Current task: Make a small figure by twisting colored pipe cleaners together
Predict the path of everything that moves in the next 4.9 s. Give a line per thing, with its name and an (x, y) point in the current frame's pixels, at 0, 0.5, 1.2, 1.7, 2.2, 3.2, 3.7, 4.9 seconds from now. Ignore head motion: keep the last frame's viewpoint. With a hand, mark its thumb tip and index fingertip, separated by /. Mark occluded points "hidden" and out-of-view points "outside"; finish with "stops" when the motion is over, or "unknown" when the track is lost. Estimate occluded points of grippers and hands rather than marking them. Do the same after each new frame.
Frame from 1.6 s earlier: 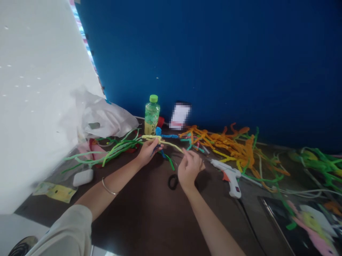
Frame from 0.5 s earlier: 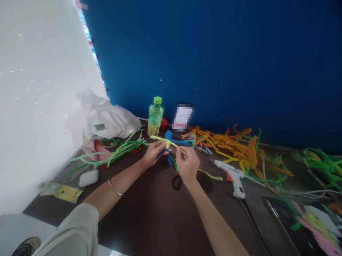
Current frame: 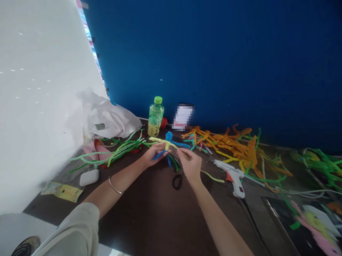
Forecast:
blue and yellow pipe cleaner figure: (168, 146) (169, 154) (175, 159) (168, 157) (168, 145) (170, 148) (173, 147) (173, 147)
left hand: (166, 144)/(165, 144) (167, 152)/(168, 154) (175, 157)/(174, 158) (170, 150)/(169, 150) (166, 144)/(167, 145) (168, 149)/(169, 146) (170, 148)/(171, 146) (172, 150)/(174, 150)
right hand: (178, 150)/(177, 149) (178, 153)/(176, 152) (175, 146)/(173, 148) (171, 150)/(170, 153) (175, 152)/(175, 154) (172, 149)/(172, 148) (176, 148)/(175, 147) (176, 150)/(175, 149)

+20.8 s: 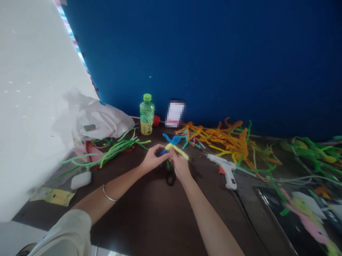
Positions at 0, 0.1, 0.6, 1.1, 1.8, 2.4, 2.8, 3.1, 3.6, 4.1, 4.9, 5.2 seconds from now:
left hand: (170, 154)/(167, 150) (169, 154)/(167, 148) (164, 147)/(165, 147) (164, 148)/(165, 150) (169, 154)/(168, 148) (164, 146)/(165, 145) (165, 149)/(167, 151) stops

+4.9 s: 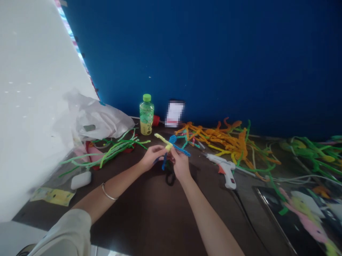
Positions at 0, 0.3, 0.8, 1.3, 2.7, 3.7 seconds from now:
left hand: (167, 150)/(167, 150) (166, 150)/(166, 150) (166, 149)/(169, 152) (166, 151)/(169, 157) (165, 148)/(164, 148) (167, 153)/(168, 147)
right hand: (171, 147)/(169, 148) (170, 149)/(171, 149) (171, 150)/(171, 150) (170, 150)/(170, 156) (171, 148)/(170, 147) (169, 149)/(170, 149)

